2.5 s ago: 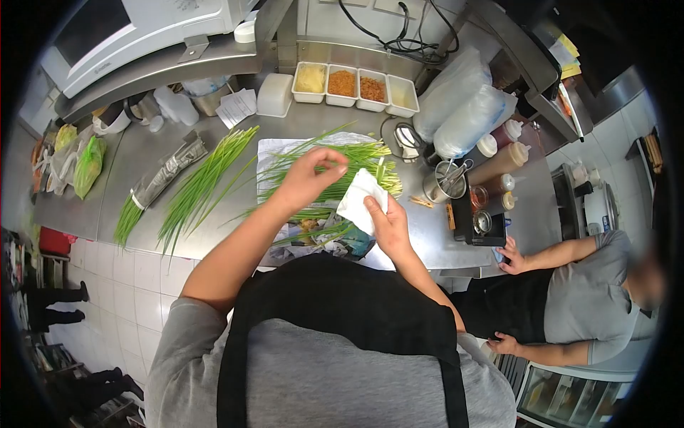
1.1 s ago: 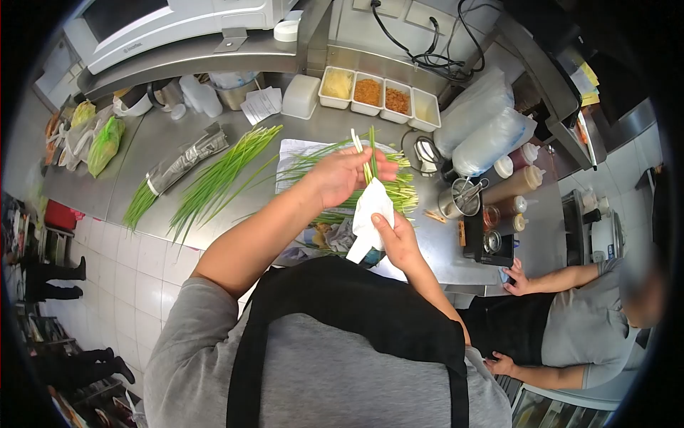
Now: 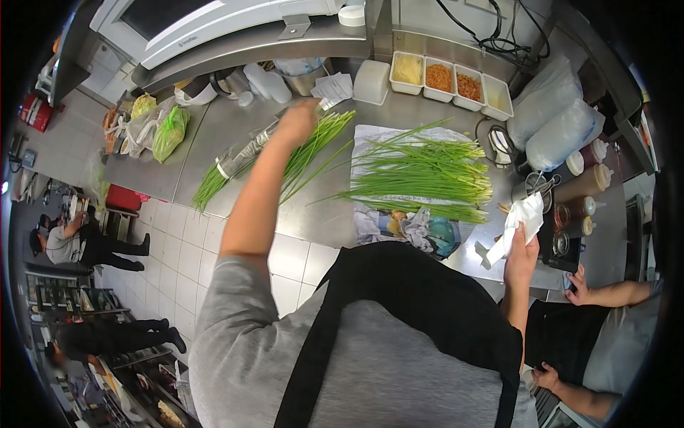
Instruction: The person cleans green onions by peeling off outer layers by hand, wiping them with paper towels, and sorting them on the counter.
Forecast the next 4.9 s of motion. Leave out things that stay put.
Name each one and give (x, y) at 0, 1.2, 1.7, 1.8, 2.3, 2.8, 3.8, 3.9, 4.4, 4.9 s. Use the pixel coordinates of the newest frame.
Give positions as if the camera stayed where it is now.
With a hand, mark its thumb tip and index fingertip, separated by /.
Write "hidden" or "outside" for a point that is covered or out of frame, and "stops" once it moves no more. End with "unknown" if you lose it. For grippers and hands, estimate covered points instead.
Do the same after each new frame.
white paper towel: (518, 225) (528, 234) (505, 228) (501, 231) (482, 226) (496, 211) (468, 222) (471, 224) (531, 241) (516, 245)
green onion stalk: (305, 134) (294, 112) hidden hidden hidden hidden hidden hidden hidden hidden
left hand: (315, 115)/(316, 102) (283, 127)/(280, 125) (475, 221)/(473, 203) (478, 223)/(477, 209) (447, 218)/(440, 207) (468, 203)/(470, 194) (460, 210)/(468, 193) (470, 224)/(477, 197) (470, 237)/(491, 213) (452, 163)/(454, 159)
right hand: (520, 224)/(515, 217) (549, 230)/(544, 216) (541, 223)/(528, 197) (541, 223)/(524, 195) (503, 239)/(498, 232) (505, 231)/(500, 223) (479, 262)/(480, 252) (478, 261)/(481, 241) (537, 246)/(543, 239) (525, 256)/(528, 249)

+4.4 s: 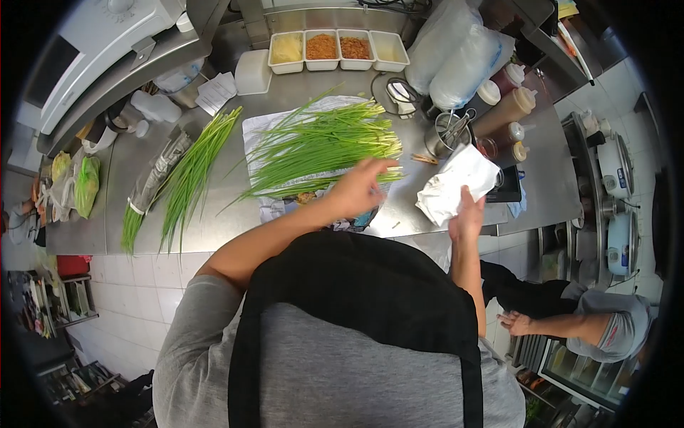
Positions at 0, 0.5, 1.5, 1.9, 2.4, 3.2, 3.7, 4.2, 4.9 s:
white paper towel: (456, 183) (439, 192) (397, 145) (392, 150) (385, 157) (389, 199) (378, 136) (412, 126) (409, 138)
green onion stalk: hidden (328, 128) (373, 130) (384, 133) (397, 118) (341, 68) (388, 89) (393, 95) (385, 125)
left hand: (381, 198)/(397, 167) (345, 128)/(346, 123) (377, 128)/(375, 121) (380, 148)/(379, 133) (402, 115)/(401, 115) (340, 38)/(345, 41) (390, 98)/(385, 95) (391, 100)/(396, 91) (377, 130)/(368, 111)
right hand: (465, 187)/(470, 177) (452, 201)/(454, 192) (406, 131)/(401, 121) (402, 133)/(398, 122) (397, 133)/(394, 128) (399, 187)/(399, 179) (384, 114)/(384, 105) (427, 124)/(420, 115) (417, 127)/(415, 116)

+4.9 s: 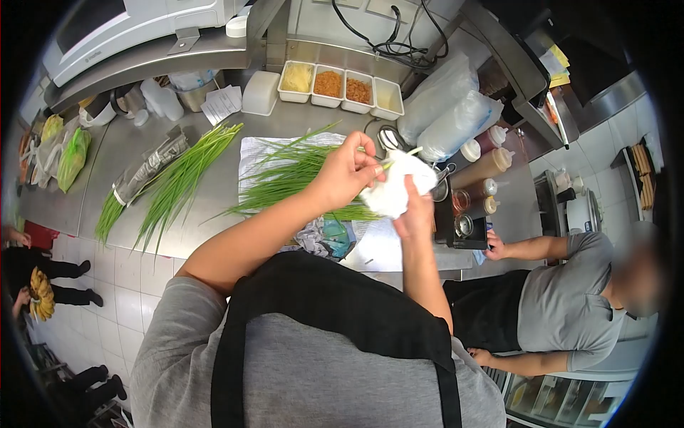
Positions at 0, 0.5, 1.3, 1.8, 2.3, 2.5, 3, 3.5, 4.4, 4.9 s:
white paper towel: (398, 184) (450, 180) (450, 232) (444, 246) (437, 242) (435, 243) (420, 208) (425, 173) (412, 185) (378, 189)
green onion stalk: (381, 169) (175, 160) hidden hidden hidden hidden hidden hidden hidden hidden
green onion stalk: hidden hidden hidden hidden hidden (338, 158) (353, 147) (361, 167) (358, 164) (365, 177)
left hand: (374, 173)/(370, 155) (134, 70)/(148, 65) (246, 165)/(244, 150) (339, 204)/(340, 196) (343, 198)/(341, 192) (346, 168)/(347, 165) (360, 148)/(361, 145) (365, 166)/(368, 162) (358, 168)/(355, 165) (359, 184)/(357, 171)
right hand: (407, 176)/(406, 165) (464, 170)/(459, 162) (468, 226)/(457, 216) (460, 238)/(450, 231) (453, 234)/(445, 229) (451, 234)/(442, 229) (430, 202)/(426, 197) (435, 159)/(433, 155) (424, 175)/(420, 167) (377, 175)/(381, 166)

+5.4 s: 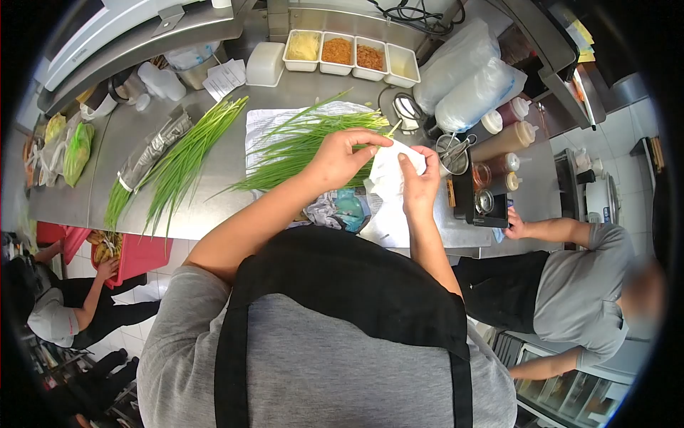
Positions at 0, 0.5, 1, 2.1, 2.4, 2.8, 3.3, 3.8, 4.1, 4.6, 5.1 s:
white paper towel: (390, 171) (384, 187) (377, 190) (367, 196) (365, 197) (345, 207) (337, 175) (330, 200) (319, 210) (404, 207) (430, 213)
green onion stalk: (381, 143) (389, 157) (393, 156) (384, 154) (375, 150) (347, 121) (367, 134) (330, 152) (72, 149) (187, 128) hidden
left hand: (373, 154)/(389, 144) (384, 164)/(402, 144) (383, 164)/(408, 148) (378, 154)/(388, 124) (368, 152)/(384, 121) (350, 110)/(347, 78) (365, 132)/(369, 95) (329, 122)/(314, 82) unknown
right hand: (403, 157)/(411, 152) (415, 152)/(397, 151) (399, 160)/(393, 153) (382, 165)/(382, 161) (372, 163)/(370, 163) (348, 201)/(353, 199) (363, 146)/(360, 134) (332, 167)/(332, 162) (317, 196)/(317, 191) (431, 188)/(422, 181) (458, 203)/(446, 191)

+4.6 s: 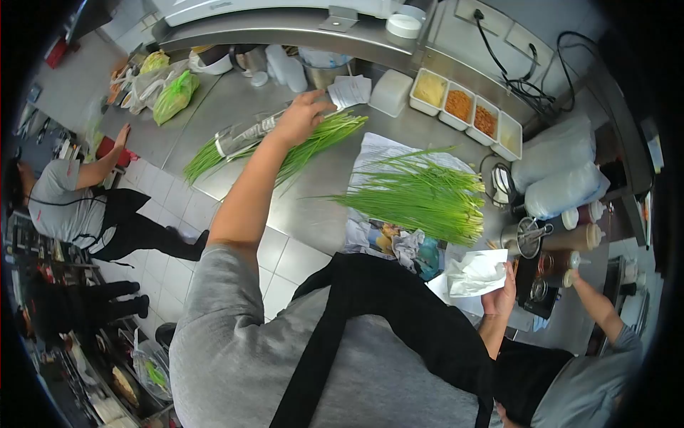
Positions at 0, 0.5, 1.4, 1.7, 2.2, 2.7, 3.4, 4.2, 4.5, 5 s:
white paper towel: (476, 273) (494, 286) (485, 286) (484, 281) (475, 249) (507, 248) (477, 260) (484, 255) stops
green onion stalk: hidden hidden (439, 187) (447, 189) (492, 228) (472, 227) (483, 232) (423, 183) (322, 103) hidden
left hand: (321, 116)/(332, 105) (443, 228)/(447, 223) (444, 202)/(447, 194) (451, 198)/(452, 193) (486, 228)/(490, 224) (470, 228)/(469, 227) (480, 235)/(479, 233) (440, 189)/(440, 186) (331, 103)/(331, 101) (418, 137)/(418, 131)
right hand: (505, 265)/(500, 256) (519, 284)/(513, 270) (513, 282)/(506, 273) (509, 277)/(507, 272) (495, 237)/(493, 231) (531, 247)/(530, 243) (487, 237)/(488, 233) (548, 245)/(546, 244) (489, 182)/(490, 177) (506, 226)/(510, 215)

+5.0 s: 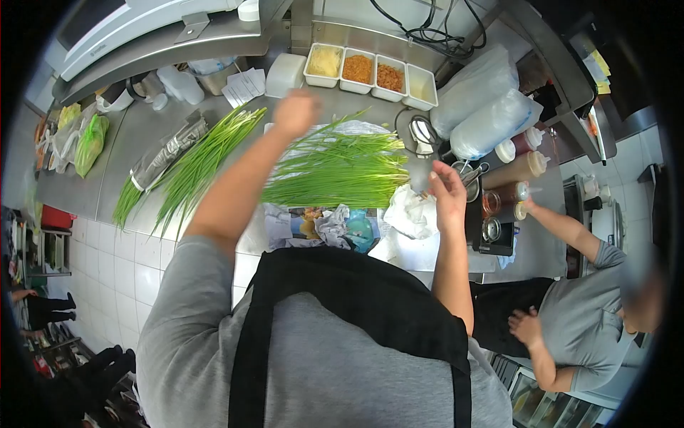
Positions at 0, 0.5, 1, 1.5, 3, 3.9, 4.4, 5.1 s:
white paper towel: (410, 212) (415, 213) (435, 171) (427, 202) (399, 241) (365, 215) (378, 203) (433, 230)
green onion stalk: (324, 128) (351, 101) (425, 149) (426, 177) (319, 105) (387, 142) (198, 138) hidden
left hand: (316, 113)/(315, 107) (361, 103)/(357, 100) (425, 151)/(422, 146) (423, 185)/(418, 179) (303, 10)/(340, 9) (408, 116)/(409, 111) (220, 109)/(224, 100) (378, 180)/(375, 171)
right hand: (431, 177)/(433, 165) (426, 225)/(439, 226) (459, 151)/(451, 138) (446, 169)/(442, 158) (418, 235)/(435, 203) (400, 193)/(411, 177) (381, 227)/(385, 213) (419, 246)/(428, 236)

